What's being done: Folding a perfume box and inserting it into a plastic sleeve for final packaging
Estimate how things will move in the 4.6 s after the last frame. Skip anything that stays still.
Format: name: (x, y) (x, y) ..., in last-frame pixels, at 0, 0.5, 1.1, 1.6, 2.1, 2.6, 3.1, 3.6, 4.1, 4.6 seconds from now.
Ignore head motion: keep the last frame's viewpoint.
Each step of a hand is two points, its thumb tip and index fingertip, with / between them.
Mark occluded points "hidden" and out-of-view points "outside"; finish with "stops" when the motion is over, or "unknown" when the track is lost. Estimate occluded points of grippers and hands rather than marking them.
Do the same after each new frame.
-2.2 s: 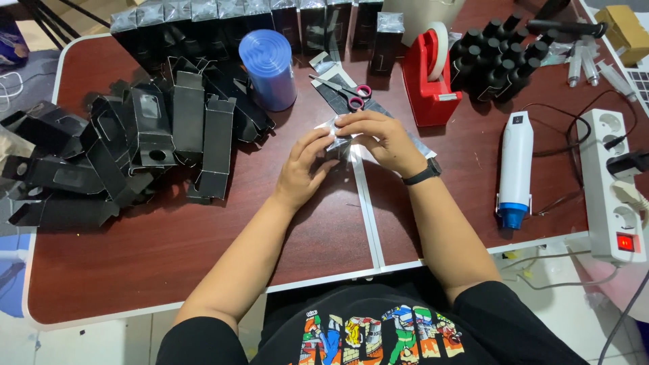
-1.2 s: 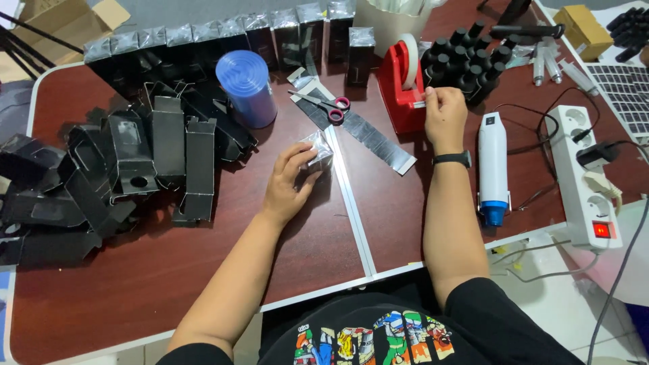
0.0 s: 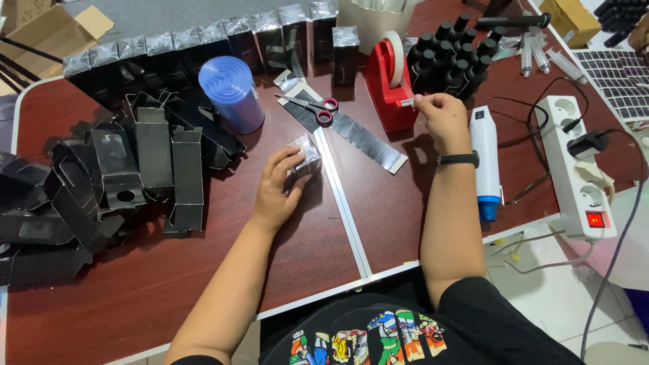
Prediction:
black perfume box in clear plastic sleeve: (303, 157) (303, 157) (305, 158) (302, 167) (296, 166) (296, 167) (296, 168) (294, 167) (299, 167) (301, 167)
small piece of clear tape: (414, 100) (412, 110) (409, 129) (387, 122) (334, 138) (325, 149) (315, 163) (309, 168) (311, 166) (315, 166)
left hand: (309, 176)/(303, 155) (309, 175)/(303, 156) (309, 175)/(303, 157) (308, 181)/(304, 170) (300, 180)/(296, 172) (299, 181)/(296, 174) (299, 181)/(300, 178) (299, 180)/(304, 179) (303, 178)/(310, 177) (306, 181)/(314, 179)
right hand: (416, 95)/(416, 102) (409, 108)/(411, 114) (406, 130)/(414, 131) (386, 121)/(384, 113) (338, 140)/(335, 132) (330, 155)/(327, 142) (318, 170)/(319, 145) (311, 170)/(317, 147) (313, 169)/(318, 149) (315, 171)/(321, 151)

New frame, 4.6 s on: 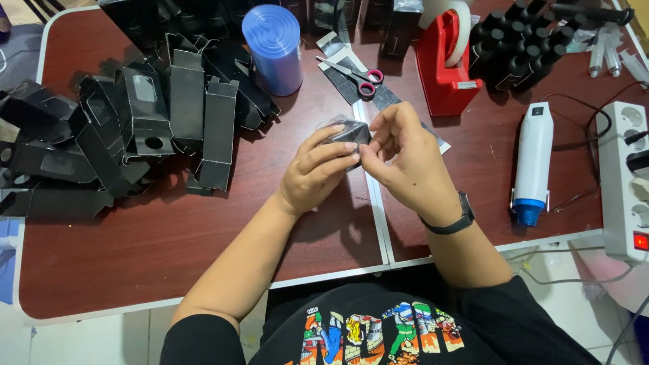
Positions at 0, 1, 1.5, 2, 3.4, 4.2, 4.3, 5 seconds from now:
right hand: (362, 148)/(373, 127) (365, 156)/(373, 135) (365, 162)/(370, 137) (361, 157)/(368, 137) (362, 154)/(356, 128) (358, 151)/(352, 127) (359, 156)/(353, 127) (375, 133)/(355, 123)

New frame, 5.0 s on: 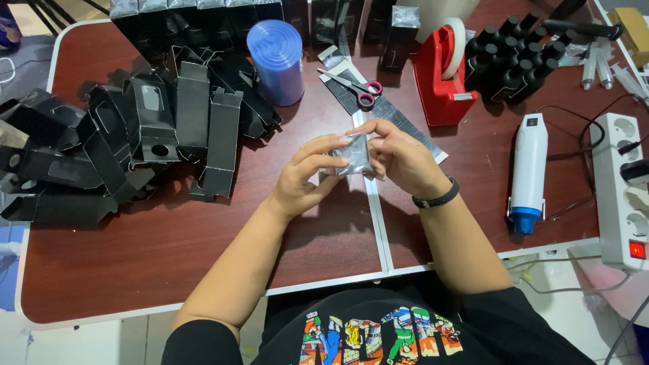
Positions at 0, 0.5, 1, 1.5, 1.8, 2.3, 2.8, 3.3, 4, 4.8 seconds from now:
black perfume box in clear plastic sleeve: (351, 155) (339, 148) (335, 153) (348, 141) (345, 148) (337, 144) (331, 146) (326, 147) (332, 147) (342, 143)
left hand: (346, 172)/(347, 161) (340, 171)/(326, 147) (341, 174)/(342, 154) (343, 183)/(319, 114) (336, 171)/(323, 125) (333, 166)/(309, 128) (332, 179)/(319, 127) (317, 149)/(314, 135) (322, 154)/(320, 136) (337, 171)/(325, 137)
right hand: (374, 141)/(354, 132) (337, 185)/(338, 129) (333, 183)/(333, 135) (348, 160)/(358, 122) (348, 163)/(352, 125) (381, 166)/(370, 92) (354, 131)/(346, 139) (354, 132)/(344, 143) (361, 127)/(351, 133) (344, 144)/(346, 120)

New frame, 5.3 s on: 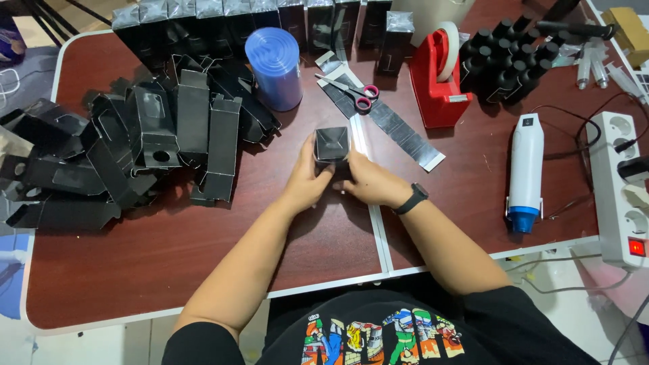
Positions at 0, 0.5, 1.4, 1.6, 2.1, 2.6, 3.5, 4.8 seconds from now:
black perfume box in clear plastic sleeve: (332, 150) (330, 147) (334, 133) (333, 135) (332, 135) (333, 136) (334, 136) (335, 147)
left hand: (332, 168)/(316, 132) (326, 155)/(309, 119) (321, 147)/(318, 122) (340, 161)/(314, 123) (342, 166)/(314, 124) (342, 168)/(316, 126) (336, 173)/(319, 125) (324, 171)/(329, 132)
right hand: (327, 182)/(331, 140) (329, 164)/(347, 108) (340, 145)/(353, 108) (339, 143)/(350, 107) (343, 140)/(351, 103) (341, 145)/(353, 111) (344, 140)/(346, 113) (345, 149)/(342, 137)

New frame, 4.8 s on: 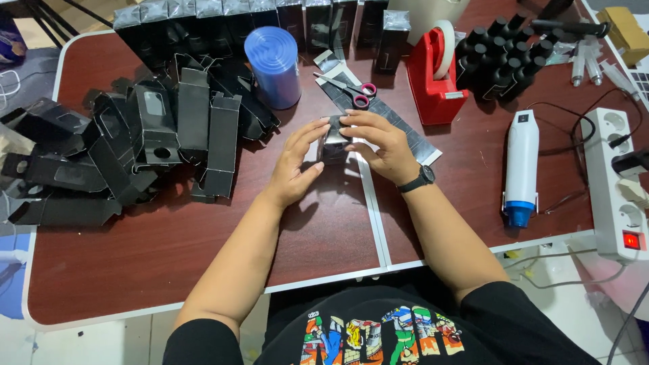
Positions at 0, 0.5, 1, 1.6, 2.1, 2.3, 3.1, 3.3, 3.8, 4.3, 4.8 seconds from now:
left hand: (324, 165)/(328, 127) (327, 163)/(330, 133) (328, 162)/(331, 132) (330, 155)/(328, 131) (329, 148)/(328, 145) (328, 148)/(329, 147) (329, 158)/(273, 108) (329, 160)/(312, 135) (324, 151)/(324, 138) (336, 161)/(329, 139) (330, 153)/(330, 143)
right hand: (344, 143)/(341, 131) (342, 145)/(339, 132) (341, 145)/(338, 132) (343, 142)/(335, 135) (340, 145)/(335, 137) (339, 145)/(335, 136) (339, 147)/(333, 138) (339, 146)/(334, 135) (340, 146)/(338, 133) (340, 147)/(336, 139) (337, 150)/(337, 144)

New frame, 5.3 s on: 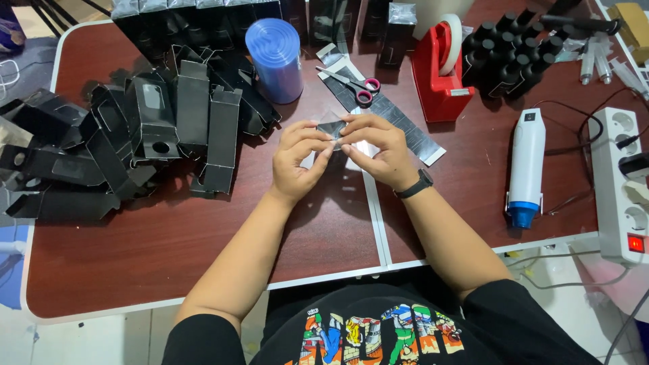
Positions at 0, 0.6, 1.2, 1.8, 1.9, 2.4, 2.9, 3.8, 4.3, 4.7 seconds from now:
left hand: (331, 149)/(331, 147) (330, 143)/(328, 143) (329, 143)/(316, 116) (326, 152)/(319, 116) (327, 151)/(318, 116) (328, 139)/(327, 120) (328, 139)/(329, 121) (329, 140)/(328, 136) (331, 143)/(327, 139) (328, 147)/(324, 142)
right hand: (340, 146)/(340, 143) (341, 139)/(343, 140) (339, 137)/(344, 127) (334, 144)/(332, 119) (332, 145)/(330, 119) (335, 141)/(335, 119) (334, 139)/(336, 120) (340, 139)/(340, 132) stops

